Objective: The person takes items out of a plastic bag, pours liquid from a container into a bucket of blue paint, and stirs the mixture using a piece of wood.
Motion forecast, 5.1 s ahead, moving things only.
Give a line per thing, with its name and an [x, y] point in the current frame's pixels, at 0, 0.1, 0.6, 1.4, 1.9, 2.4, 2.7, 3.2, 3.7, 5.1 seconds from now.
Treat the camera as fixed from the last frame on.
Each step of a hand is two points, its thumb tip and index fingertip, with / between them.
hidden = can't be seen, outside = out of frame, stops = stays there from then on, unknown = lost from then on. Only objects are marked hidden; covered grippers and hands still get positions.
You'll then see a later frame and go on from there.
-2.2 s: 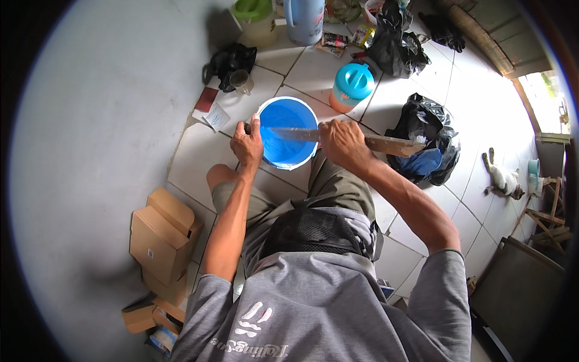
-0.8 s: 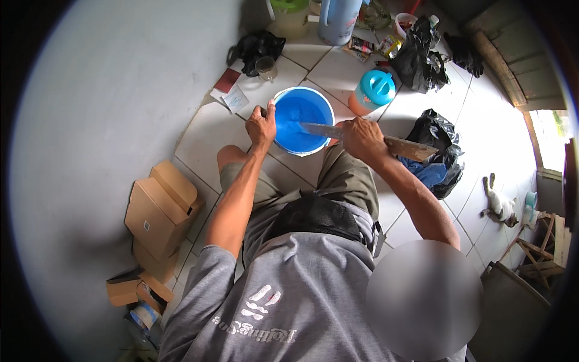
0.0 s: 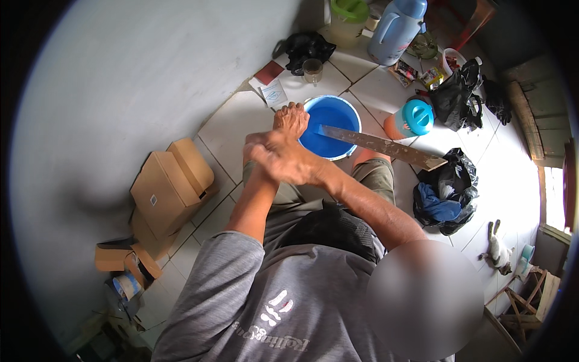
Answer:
white bucket of blue paint: [328, 128] [327, 127] [325, 128] [320, 138] [307, 129] [294, 119] [306, 122] [322, 128] [323, 130] [333, 139]
flat wooden stick: [380, 146] [380, 146] [380, 146] [380, 146] [380, 146] [380, 146] [380, 146] [376, 151] [388, 161] [395, 177]
left hand: [292, 112]/[286, 113] [291, 111]/[284, 112] [297, 111]/[292, 113] [290, 121]/[285, 126] [281, 109]/[277, 113] [271, 100]/[267, 101] [276, 105]/[277, 106] [294, 106]/[288, 123] [302, 105]/[290, 119] [318, 113]/[302, 122]
right hand: [240, 155]/[240, 159] [224, 174]/[231, 173] [224, 203]/[246, 190] [342, 172]/[346, 163] [312, 195]/[317, 190] [448, 228]/[452, 223] [376, 164]/[378, 150] [374, 148]/[375, 143] [384, 160]/[384, 153] [389, 176]/[393, 176]

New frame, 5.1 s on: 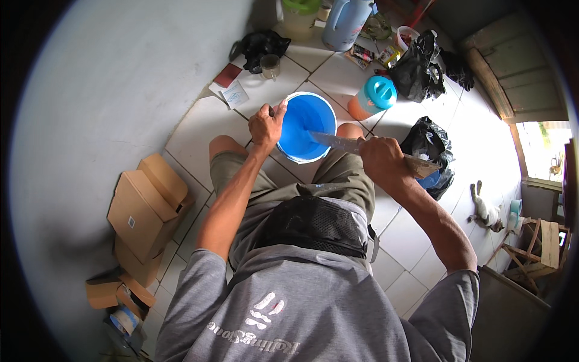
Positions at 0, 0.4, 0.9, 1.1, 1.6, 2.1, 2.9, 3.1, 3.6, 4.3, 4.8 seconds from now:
white bucket of blue paint: [305, 128] [307, 128] [309, 129] [309, 128] [308, 128] [309, 128] [309, 130] [308, 128] [299, 126] stops
flat wooden stick: [371, 151] [362, 153] [377, 158] [369, 164] [374, 164] [379, 157] [365, 153] [375, 150] [354, 152] [357, 124] [365, 107]
left hand: [286, 104]/[272, 116] [289, 103]/[274, 115] [295, 103]/[278, 114] [294, 102]/[277, 114] [289, 102]/[274, 115] [291, 102]/[275, 115] [289, 104]/[274, 118] [287, 102]/[272, 116] [273, 102]/[264, 119] [265, 108]/[259, 122] [266, 106]/[260, 123]
right hand: [366, 152]/[369, 151] [357, 155]/[360, 148] [375, 155]/[376, 156] [367, 164]/[367, 161] [369, 160]/[370, 160] [374, 153]/[373, 154] [365, 150]/[364, 149] [369, 145]/[370, 147] [347, 146]/[348, 144] [343, 131]/[341, 127] [348, 110]/[348, 106]

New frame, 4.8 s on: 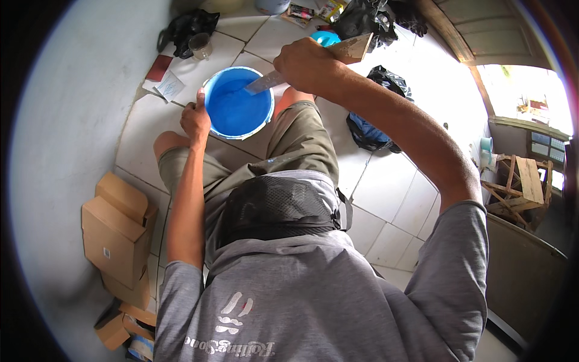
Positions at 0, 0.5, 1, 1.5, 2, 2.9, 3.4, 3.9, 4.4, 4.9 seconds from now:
white bucket of blue paint: [238, 103] [238, 102] [239, 103] [242, 104] [242, 102] [240, 104] [238, 106] [234, 108] [220, 101] [222, 102]
flat wooden stick: [308, 66] [290, 60] [285, 71] [304, 78] [300, 74] [301, 70] [311, 88] [312, 96] [293, 96] [295, 125]
left hand: [201, 90]/[200, 108] [202, 90]/[201, 109] [203, 89]/[202, 107] [206, 90]/[206, 110] [207, 90]/[206, 110] [213, 93]/[205, 107] [214, 96]/[212, 101] [205, 104]/[202, 104] [189, 104]/[186, 101] [190, 107]/[185, 111]
right hand: [289, 73]/[288, 69] [280, 71]/[275, 65] [280, 85]/[275, 79] [296, 82]/[294, 80] [291, 80]/[290, 77] [289, 81]/[284, 74] [302, 90]/[302, 86] [304, 95]/[299, 87] [286, 99]/[275, 80] [293, 132]/[278, 112]

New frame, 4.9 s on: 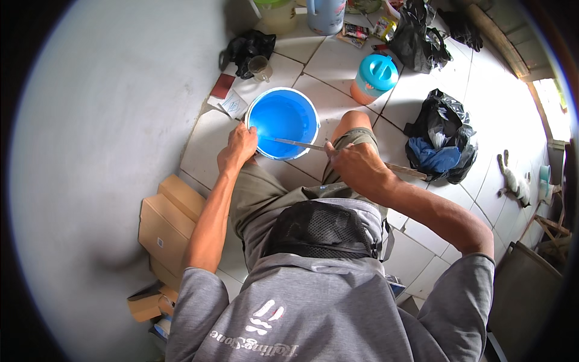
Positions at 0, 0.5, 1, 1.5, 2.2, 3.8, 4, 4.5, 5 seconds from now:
white bucket of blue paint: [282, 124] [290, 125] [293, 125] [292, 128] [292, 125] [299, 123] stops
flat wooden stick: [348, 155] [366, 129] [372, 134] [355, 141] [370, 148] [372, 131] [374, 151] [374, 135] [376, 125]
left hand: [252, 127]/[248, 129] [262, 124]/[257, 121] [265, 127]/[257, 110] [263, 128]/[258, 111] [264, 125]/[259, 114] [275, 115]/[266, 111] [278, 114]/[269, 109] [282, 113]/[274, 104] [279, 114]/[272, 104]
right hand: [345, 161]/[332, 141] [354, 129]/[353, 120] [361, 135]/[354, 130] [358, 139]/[346, 127] [370, 150]/[365, 145] [363, 129]/[364, 123] [369, 148]/[366, 143] [374, 135]/[373, 132] [375, 127]/[373, 124]

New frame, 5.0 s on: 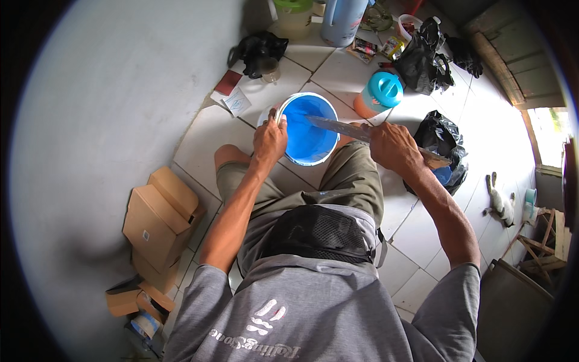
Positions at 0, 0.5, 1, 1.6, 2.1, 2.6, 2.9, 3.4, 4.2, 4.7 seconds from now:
white bucket of blue paint: [304, 129] [302, 128] [288, 126] [285, 131] [280, 132] [280, 132] [285, 131] [293, 124] [280, 127] [282, 127]
flat wooden stick: [377, 138] [374, 135] [356, 129] [335, 120] [319, 103] [281, 97] [289, 94] [285, 77] [316, 89] [317, 84]
left hand: [284, 118]/[277, 108] [279, 116]/[273, 113] [260, 118]/[260, 125] [279, 133]/[263, 119] [304, 126]/[302, 121] [253, 124]/[250, 119] [253, 121]/[257, 123] [254, 120]/[254, 125] [257, 114]/[265, 123] [262, 113]/[269, 120]
right hand: [377, 140]/[374, 137] [371, 137]/[365, 131] [346, 131]/[342, 127] [323, 130]/[322, 127] [300, 146]/[323, 125] [259, 109]/[263, 112] [264, 105]/[269, 107] [261, 85]/[270, 92] [297, 81]/[298, 92] [302, 70]/[305, 83]

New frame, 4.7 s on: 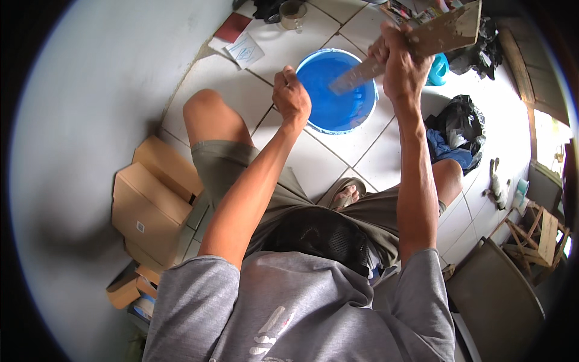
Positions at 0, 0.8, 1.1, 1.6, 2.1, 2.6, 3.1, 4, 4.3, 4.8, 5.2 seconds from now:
flat wooden stick: [402, 52] [396, 54] [408, 56] [424, 69] [425, 61] [393, 52] [432, 73] [401, 66] [414, 94] [413, 97] [390, 96]
right hand: [384, 28]/[384, 45] [379, 32]/[378, 47] [395, 35]/[389, 47] [408, 50]/[402, 59] [407, 37]/[403, 52] [373, 30]/[368, 46] [423, 50]/[412, 60] [376, 46]/[371, 59] [385, 75]/[380, 84] [384, 78]/[384, 90] [358, 80]/[358, 91]

